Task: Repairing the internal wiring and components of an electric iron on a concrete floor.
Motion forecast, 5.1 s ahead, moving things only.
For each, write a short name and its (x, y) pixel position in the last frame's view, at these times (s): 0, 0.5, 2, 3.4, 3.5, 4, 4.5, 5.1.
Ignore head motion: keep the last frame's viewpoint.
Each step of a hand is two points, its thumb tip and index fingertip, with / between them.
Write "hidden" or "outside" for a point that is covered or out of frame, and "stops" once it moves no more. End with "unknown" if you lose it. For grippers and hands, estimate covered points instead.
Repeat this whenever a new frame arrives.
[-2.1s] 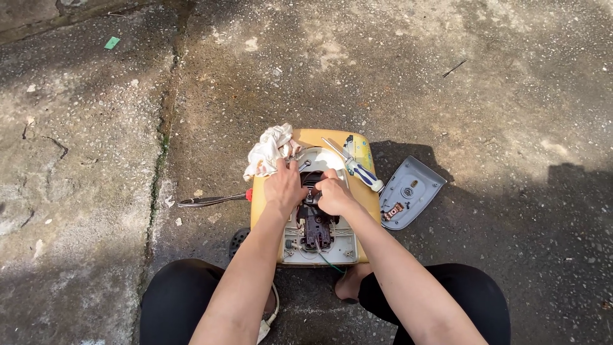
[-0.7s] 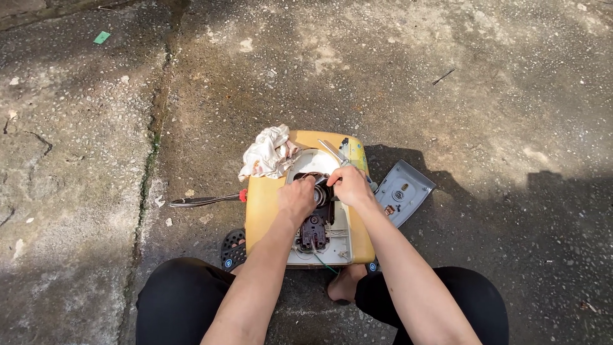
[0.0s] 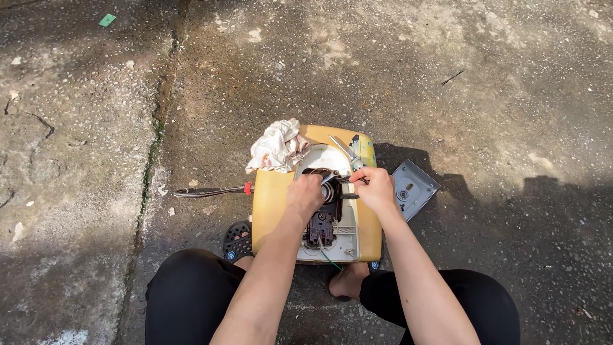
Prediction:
black oval rubber gasket: (350, 188) (351, 188) (434, 187) (424, 169) stops
small silver wrench: (327, 178) (327, 179) (326, 177) (327, 174) (327, 173) (316, 157) (320, 188) (324, 172)
left hand: (311, 192)/(317, 190) (315, 190)/(315, 191) (310, 185)/(311, 188) (320, 187)/(318, 193) (319, 188)/(319, 194) (313, 172)/(313, 171) (310, 198)/(307, 198) (317, 180)/(315, 175)
right hand: (360, 184)/(352, 181) (355, 187)/(351, 171) (448, 178)/(452, 175) (333, 191)/(340, 192) (337, 192)/(341, 193) (334, 187)/(340, 190) stops

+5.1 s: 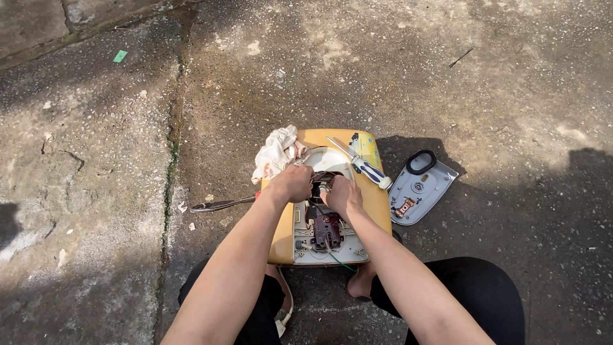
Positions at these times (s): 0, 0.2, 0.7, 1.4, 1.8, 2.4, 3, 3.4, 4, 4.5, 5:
small silver wrench: (317, 177) (317, 178) (316, 168) (314, 155) (321, 189) (325, 188) (325, 187) (326, 185) (328, 183) stops
left hand: (310, 186)/(309, 181) (311, 186)/(310, 181) (311, 182)/(301, 175) (305, 169)/(306, 165) (313, 197)/(310, 192) (311, 189)/(309, 198) (309, 190)/(309, 198) (310, 190)/(311, 198) (312, 186)/(313, 195) (312, 186)/(313, 192) (316, 189)/(313, 190)
right hand: (328, 193)/(334, 191) (326, 194)/(334, 192) (327, 198)/(333, 197) (327, 194)/(331, 196) (325, 194)/(328, 187) (325, 193)/(330, 185) (322, 199)/(329, 197) (323, 203)/(326, 207) (329, 196)/(331, 201) (330, 195)/(330, 200) (319, 203)/(331, 196)

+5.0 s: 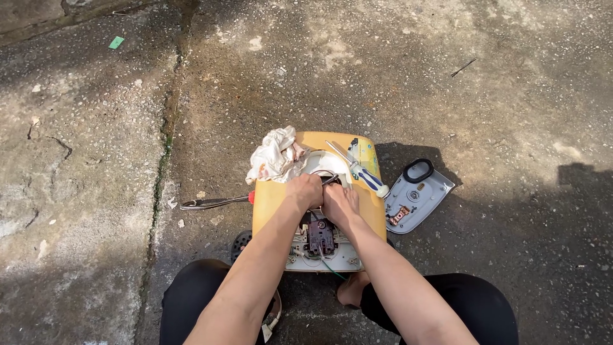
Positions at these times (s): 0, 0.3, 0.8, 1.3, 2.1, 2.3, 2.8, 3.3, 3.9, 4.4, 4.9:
small silver wrench: (329, 180) (328, 182) (325, 183) (322, 185) (323, 187) (323, 186) hidden hidden (322, 186) (316, 184) (312, 181)
left hand: (316, 189)/(312, 190) (317, 192)/(323, 192) (321, 201)/(319, 200) (315, 199)/(310, 196) (310, 192)/(311, 198) (310, 193)/(311, 199) (313, 195)/(312, 199) (312, 196)/(311, 200) (310, 193)/(311, 200) (307, 192)/(309, 196) (316, 197)/(314, 199)
right hand: (319, 203)/(330, 196) (324, 199)/(328, 197) (329, 200)/(328, 199) (334, 197)/(336, 197) (331, 199)/(334, 200) (331, 195)/(333, 195) (333, 200)/(333, 203) (325, 205)/(333, 202) (330, 199)/(333, 201) (318, 215)/(324, 199) (320, 210)/(323, 202)

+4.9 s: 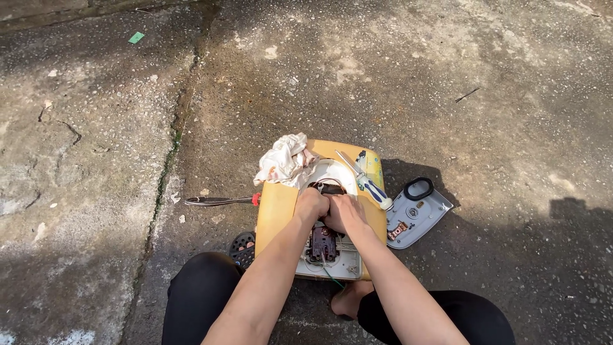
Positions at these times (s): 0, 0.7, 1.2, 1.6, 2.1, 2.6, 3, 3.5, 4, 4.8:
small silver wrench: (319, 187) (323, 188) (325, 193) (328, 198) (329, 190) (327, 187) (326, 186) (328, 187) (330, 186) hidden
left hand: (322, 203)/(319, 205) (324, 203)/(324, 206) (324, 204)/(323, 209) (315, 198)/(313, 201) (324, 200)/(327, 208) (325, 201)/(336, 203) (325, 203)/(330, 208) (321, 202)/(317, 193) (324, 199)/(318, 196) (325, 209)/(319, 200)
right hand: (328, 216)/(330, 208) (332, 203)/(329, 202) (332, 205)/(336, 198) (339, 201)/(339, 201) (332, 206)/(340, 196) (333, 202)/(334, 197) (336, 202)/(334, 199) (345, 205)/(340, 207) (329, 204)/(335, 206) (333, 206)/(338, 205)

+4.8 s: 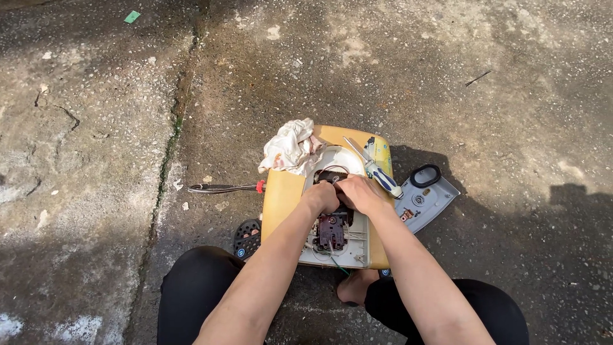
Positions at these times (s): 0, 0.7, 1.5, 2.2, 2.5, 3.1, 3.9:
left hand: (331, 199)/(324, 190) (329, 197)/(329, 196) (335, 193)/(332, 198) (329, 191)/(321, 189) (327, 196)/(326, 198) (327, 187)/(324, 188) (323, 187)/(324, 177)

